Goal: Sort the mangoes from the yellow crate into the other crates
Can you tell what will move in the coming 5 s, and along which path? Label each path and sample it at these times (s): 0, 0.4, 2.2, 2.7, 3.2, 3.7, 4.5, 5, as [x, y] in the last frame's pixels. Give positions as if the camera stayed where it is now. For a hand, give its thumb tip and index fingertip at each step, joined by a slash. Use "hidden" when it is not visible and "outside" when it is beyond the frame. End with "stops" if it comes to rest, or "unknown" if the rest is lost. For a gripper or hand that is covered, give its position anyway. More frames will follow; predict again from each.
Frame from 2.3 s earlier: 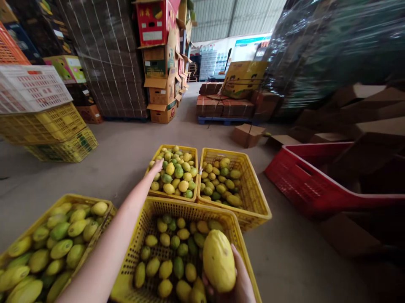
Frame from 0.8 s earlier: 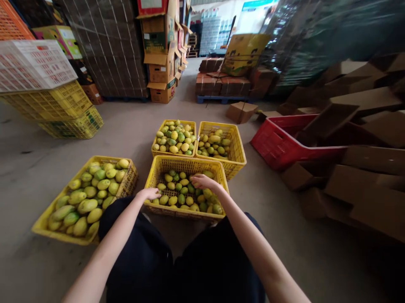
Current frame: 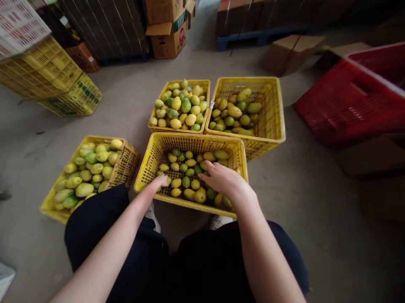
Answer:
plump yellow mango: hidden hidden [188, 171] [156, 153] [171, 184] [151, 172] [172, 170] [161, 172]
small pointed yellow mango: hidden hidden [229, 156] [199, 185] [197, 179] [188, 175] [179, 154] [169, 149]
right hand: [199, 173]/[204, 166] [204, 173]/[209, 164] [221, 144]/[224, 143] [191, 168]/[196, 167] [201, 156]/[198, 162] [190, 155]/[183, 159] [183, 150]/[182, 141] [147, 180]/[151, 157]

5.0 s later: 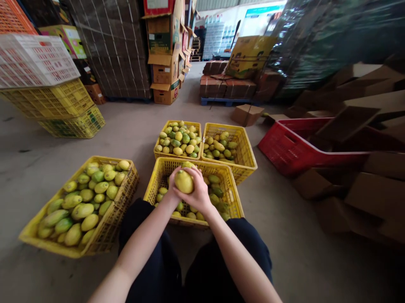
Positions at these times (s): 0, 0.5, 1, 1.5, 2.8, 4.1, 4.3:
plump yellow mango: [184, 182] [209, 176] [196, 179] [196, 180] hidden [195, 174] [195, 173]
small pointed yellow mango: [187, 167] [175, 173] [175, 177] [174, 177] [173, 174] [175, 170] [175, 169]
left hand: [179, 164]/[187, 164] [171, 162]/[178, 162] [174, 164]/[181, 170] [173, 164]/[178, 169] [170, 163]/[174, 162] stops
right hand: [177, 187]/[184, 168] [218, 161]/[205, 162] [201, 167]/[194, 169] [200, 167]/[193, 170] unknown

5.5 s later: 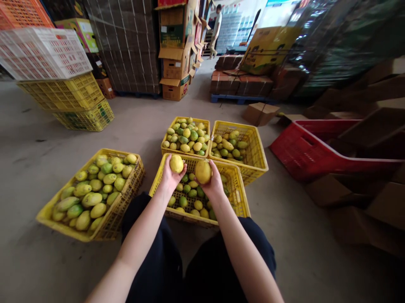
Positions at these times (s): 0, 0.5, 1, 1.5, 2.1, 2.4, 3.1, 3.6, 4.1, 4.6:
plump yellow mango: [203, 172] [204, 173] [206, 178] [205, 180] [204, 174] [204, 169] [208, 169] [232, 169] [249, 171] [245, 172]
small pointed yellow mango: [177, 164] [180, 165] [177, 172] [176, 175] [178, 167] [180, 163] [174, 168] [173, 190] [177, 135] [177, 132]
left hand: [171, 154]/[180, 156] [175, 155]/[184, 153] [172, 157]/[178, 163] [171, 159]/[177, 167] [174, 156]/[178, 155] [173, 156]/[179, 151] [171, 163]/[178, 159] [173, 183]/[175, 185] [181, 130]/[179, 132] [179, 134]/[179, 138]
right hand: [210, 161]/[205, 162] [213, 162]/[204, 162] [211, 164]/[203, 167] [209, 166]/[202, 169] [210, 161]/[203, 162] [210, 164]/[205, 161] [213, 163]/[206, 161] [236, 164]/[230, 161] [254, 166]/[246, 163] [250, 166]/[243, 164]

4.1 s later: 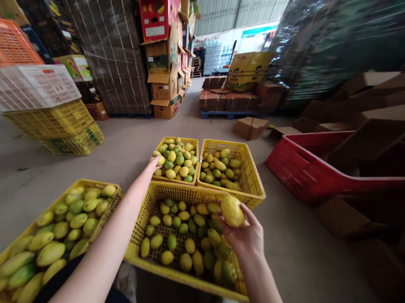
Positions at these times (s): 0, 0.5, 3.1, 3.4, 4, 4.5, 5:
round green mango: hidden hidden hidden [215, 216] [241, 224] [249, 223] [216, 215]
left hand: [162, 155]/[160, 157] [160, 158]/[161, 162] [183, 229]/[181, 221] [208, 201]/[208, 193] [164, 232]/[162, 230] [188, 237]/[184, 226] [174, 209]/[170, 211]
right hand: [237, 205]/[229, 198] [232, 204]/[225, 200] [252, 217]/[246, 211] [240, 208]/[225, 207] [246, 207]/[237, 204] [254, 207]/[245, 205] [223, 201]/[217, 201]

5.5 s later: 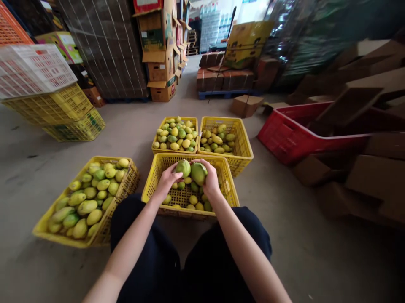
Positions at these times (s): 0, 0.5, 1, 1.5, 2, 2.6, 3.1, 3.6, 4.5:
round green mango: [198, 173] [191, 183] [200, 178] [196, 180] [194, 181] [190, 174] stops
small light green mango: [183, 168] [177, 174] [173, 173] [169, 174] [169, 176] [169, 173] [168, 174] [163, 173] [165, 171]
left hand: [181, 174]/[184, 163] [176, 173]/[181, 168] [168, 164]/[176, 165] [166, 163]/[171, 166] [166, 165]/[171, 168] [165, 168]/[169, 166] [164, 168]/[167, 167] [160, 166]/[164, 170] [161, 163]/[163, 166]
right hand: [201, 160]/[194, 162] [186, 178]/[184, 172] [203, 168]/[199, 166] [196, 169]/[195, 169] [195, 170]/[194, 170] [193, 166]/[191, 167] [194, 166]/[194, 168] stops

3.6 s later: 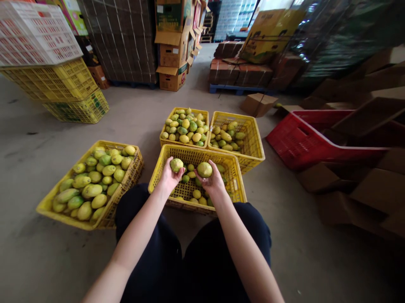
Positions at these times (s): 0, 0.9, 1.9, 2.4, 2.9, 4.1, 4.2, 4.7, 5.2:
round green mango: [204, 170] [206, 170] [211, 173] [209, 174] [207, 175] [214, 180] [213, 181] [211, 181] [210, 181]
small light green mango: [177, 165] [179, 163] [182, 166] [185, 166] [187, 165] [179, 176] [179, 177] [180, 179] [186, 176]
left hand: [173, 157]/[178, 161] [176, 154]/[178, 158] [177, 159]/[184, 162] [180, 156]/[186, 162] [180, 156]/[185, 158] [176, 158]/[178, 170] [177, 159]/[178, 171] [181, 162]/[178, 175] [182, 163]/[188, 170]
right hand: [208, 159]/[208, 164] [210, 161]/[210, 163] [216, 164]/[215, 167] [213, 165]/[214, 167] [210, 166]/[212, 167] [219, 170]/[214, 170] [218, 169]/[214, 171] [216, 168]/[212, 172] [215, 168]/[210, 171]

